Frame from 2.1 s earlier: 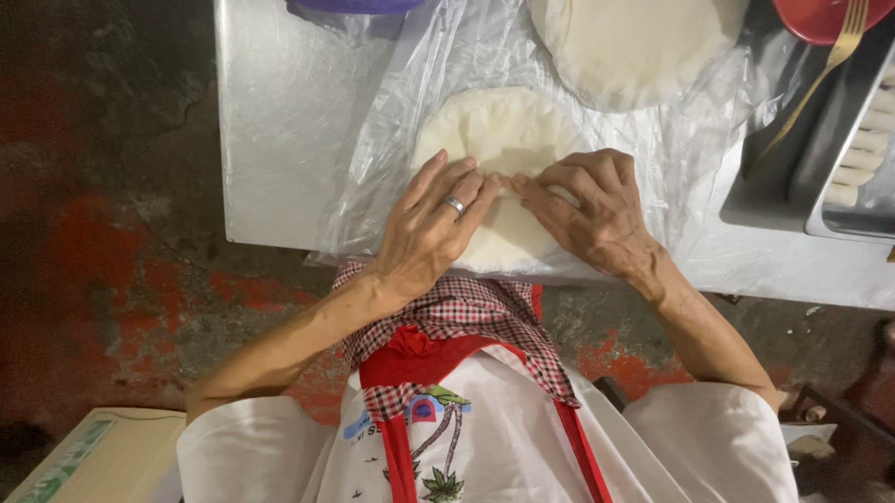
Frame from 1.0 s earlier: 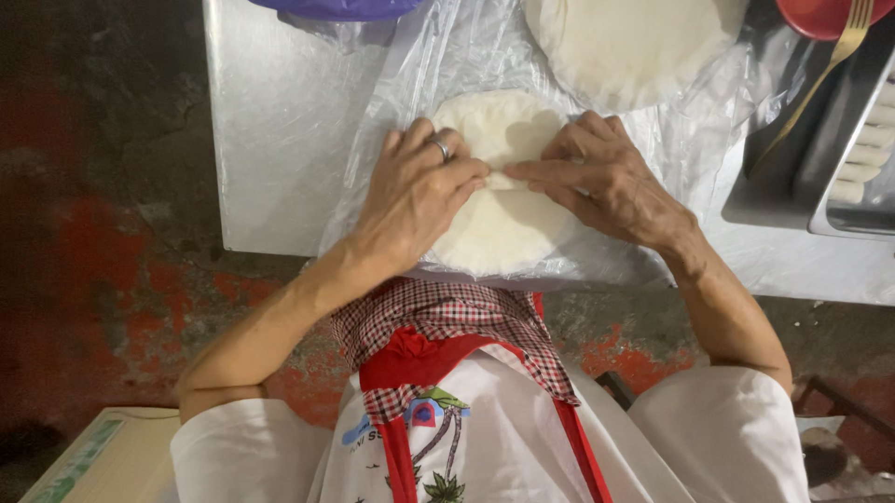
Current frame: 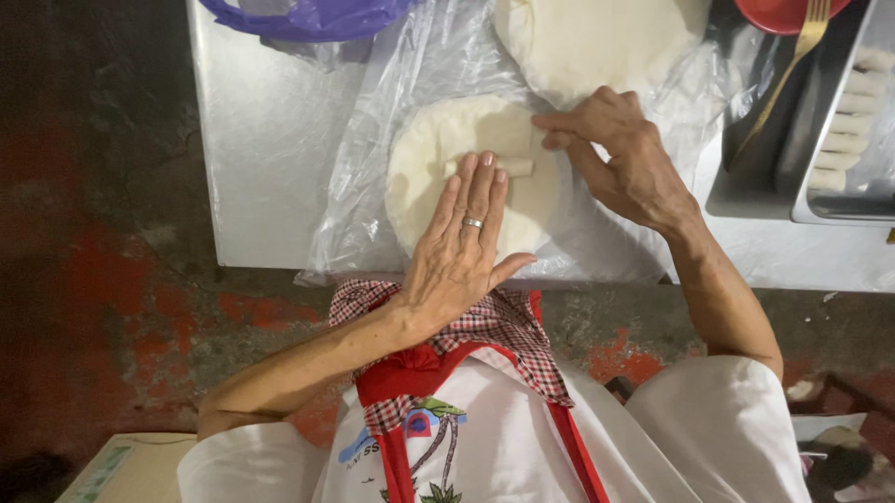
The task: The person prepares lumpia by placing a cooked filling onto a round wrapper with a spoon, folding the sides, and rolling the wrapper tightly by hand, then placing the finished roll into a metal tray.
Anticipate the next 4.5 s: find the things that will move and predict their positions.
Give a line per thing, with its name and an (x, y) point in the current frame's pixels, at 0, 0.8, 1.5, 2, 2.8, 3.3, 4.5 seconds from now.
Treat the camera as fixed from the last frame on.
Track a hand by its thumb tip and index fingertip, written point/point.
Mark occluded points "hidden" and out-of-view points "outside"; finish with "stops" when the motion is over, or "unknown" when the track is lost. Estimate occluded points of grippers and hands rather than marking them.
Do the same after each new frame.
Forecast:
rolled lumpia: (491, 166) (495, 195) (451, 213) (448, 205) (459, 201) (465, 200) (460, 191)
left hand: (532, 259)/(495, 173) (465, 196)/(480, 188) (441, 230)/(456, 217) (455, 272)/(459, 218) (467, 268)/(480, 207) (469, 274)/(478, 214) (478, 276)/(477, 206)
right hand: (565, 142)/(540, 122) (558, 179)/(559, 131) (564, 176)/(567, 138) (567, 176)/(565, 138) (491, 176)/(486, 152) (455, 168)/(446, 149) (477, 170)/(453, 157)

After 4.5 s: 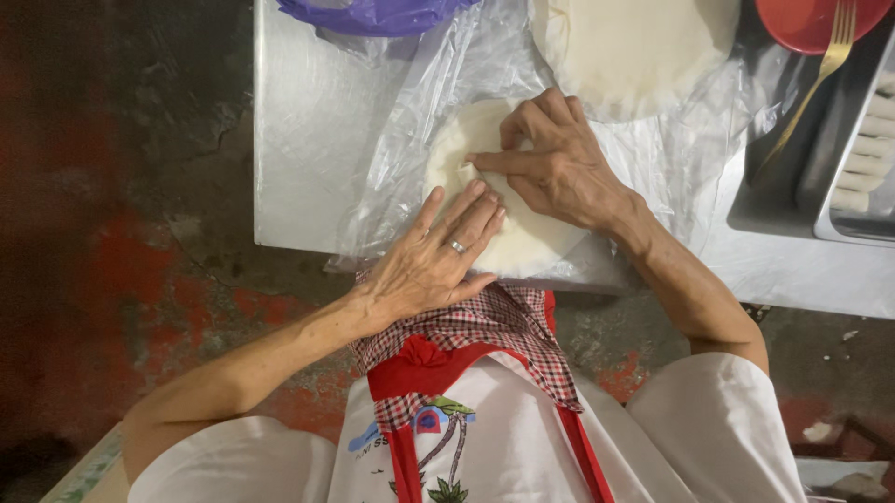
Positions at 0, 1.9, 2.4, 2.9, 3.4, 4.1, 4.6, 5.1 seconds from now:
left hand: (495, 281)/(499, 211) (509, 289)/(499, 209) (513, 282)/(494, 215) (509, 274)/(500, 203) stops
right hand: (500, 176)/(477, 162) (711, 78)/(669, 76) (538, 180)/(499, 153) (694, 77)/(694, 42) outside/(737, 20) (516, 234)/(525, 184) (766, 15)/(777, 0) (888, 4)/(841, 7)

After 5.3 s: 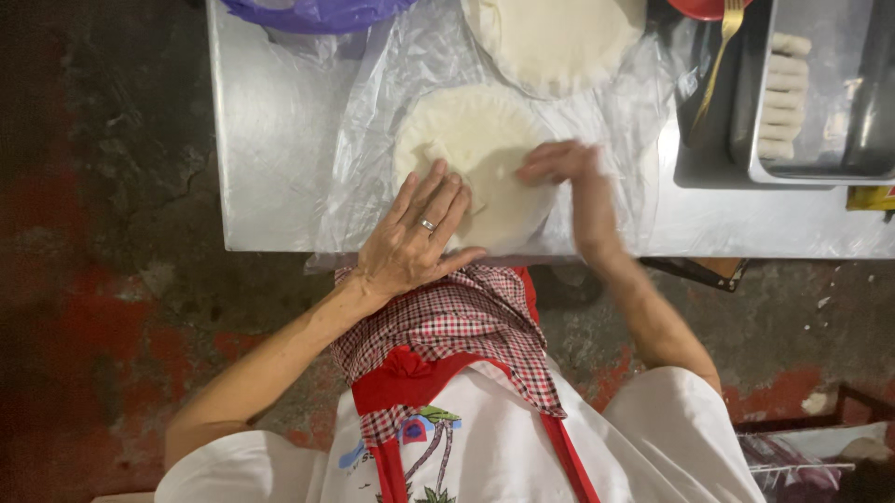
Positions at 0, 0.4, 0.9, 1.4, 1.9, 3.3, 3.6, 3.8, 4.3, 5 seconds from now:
rolled lumpia: (450, 175) (455, 178) (459, 174) (469, 180) (468, 173) (457, 182) (461, 170) (461, 170) (470, 163) (517, 143)
left hand: (480, 256)/(462, 189) (481, 257)/(461, 190) (481, 272)/(466, 189) (473, 242)/(473, 193) (467, 257)/(475, 191) (499, 263)/(492, 179) (482, 296)/(470, 215) (467, 301)/(455, 223) (462, 309)/(453, 223) (458, 307)/(451, 226)
right hand: (610, 137)/(535, 167) (484, 254)/(489, 200) (516, 228)/(513, 194) (481, 213)/(491, 198) (479, 214)/(492, 205) (577, 177)/(562, 152) (557, 161)/(550, 121) (553, 151)/(586, 92) (446, 249)/(467, 162) (516, 157)/(532, 119)

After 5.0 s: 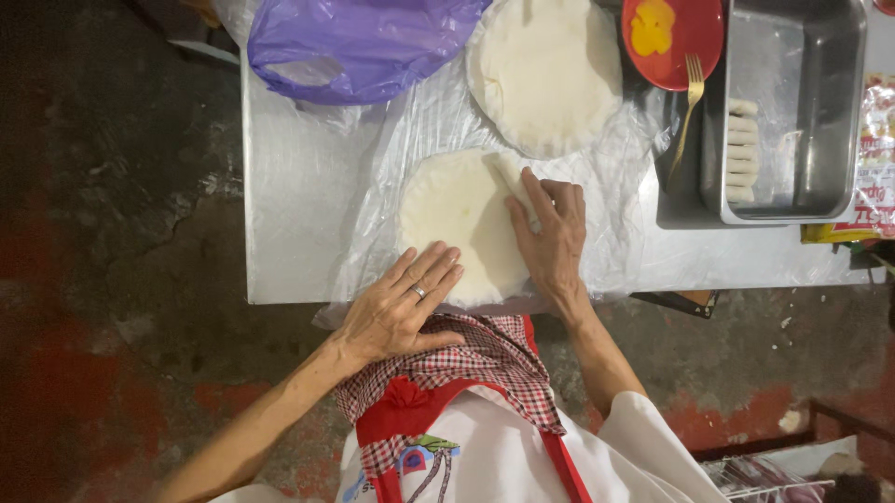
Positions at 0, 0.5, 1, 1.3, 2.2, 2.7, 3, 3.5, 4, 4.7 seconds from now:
rolled lumpia: (517, 191) (491, 231) (493, 237) (508, 223) (595, 309) (600, 313) (600, 312) (684, 319) outside (816, 73)
left hand: (462, 343)/(455, 266) (498, 345)/(486, 261) (527, 315)/(489, 217) (506, 255)/(471, 158) (530, 280)/(543, 247) (520, 291)/(544, 261) (510, 290)/(538, 264) (518, 290)/(552, 264) (777, 104)/(786, 75) (688, 77)/(688, 64)
right hand: (514, 202)/(529, 169) (494, 243)/(492, 213) (524, 232)/(513, 202) (507, 238)/(509, 197) (578, 253)/(574, 238) (556, 268)/(545, 273) (552, 286)/(547, 279) (564, 289)/(562, 280) (669, 291)/(669, 265) (691, 294)/(682, 272)

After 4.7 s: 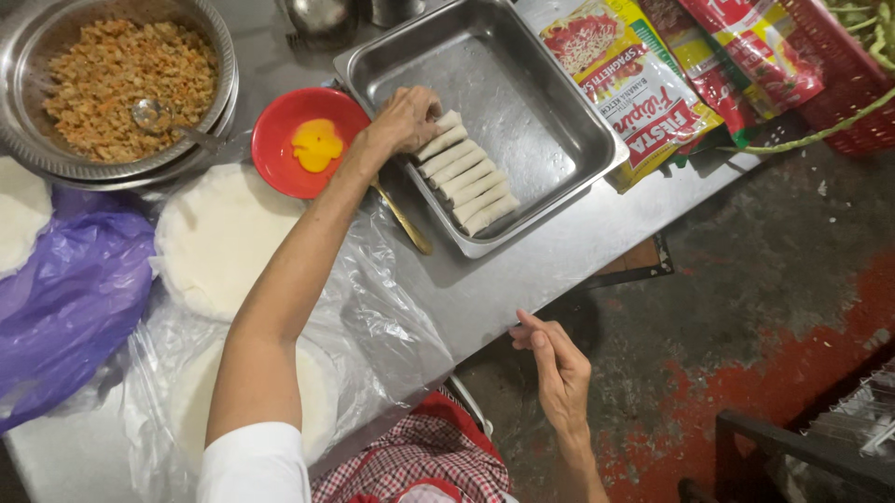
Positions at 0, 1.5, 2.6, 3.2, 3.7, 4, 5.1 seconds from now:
round lumpia wrapper: (255, 400) (255, 400) (255, 400) (255, 400) (255, 400) (273, 372) (292, 351)
left hand: (440, 127)/(435, 114) (476, 163)/(481, 161) (478, 165)/(501, 151) (278, 327)/(284, 308) (317, 429)/(280, 388) (314, 430)/(278, 391) (298, 378)/(296, 370)
right hand: (537, 332)/(523, 312) (523, 317)/(512, 298) (522, 316)/(512, 298) (475, 331)/(475, 312) (386, 391)/(352, 369) (375, 386)/(349, 370) (373, 318)/(348, 309)

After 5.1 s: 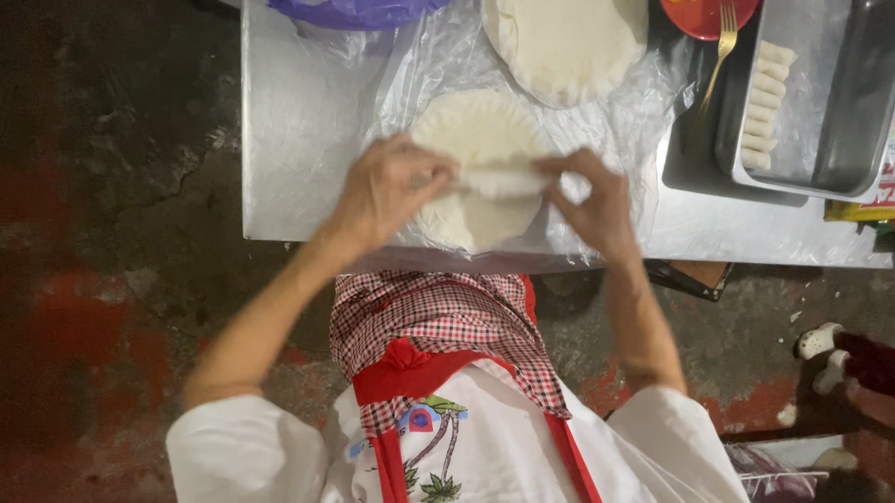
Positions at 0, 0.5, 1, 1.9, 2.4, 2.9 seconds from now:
round lumpia wrapper: (488, 156) (510, 74) (581, 10) stops
round lumpia wrapper: (478, 217) (478, 217) (478, 217) (483, 144) (487, 147) (492, 160)
left hand: (455, 185)/(455, 177) (477, 19)/(477, 15) outside (466, 209)/(468, 195) (465, 218)/(466, 205) (468, 223)/(474, 210)
right hand: (547, 185)/(539, 160) (577, 42)/(572, 46) outside (524, 204)/(527, 186) (522, 224)/(522, 197) outside

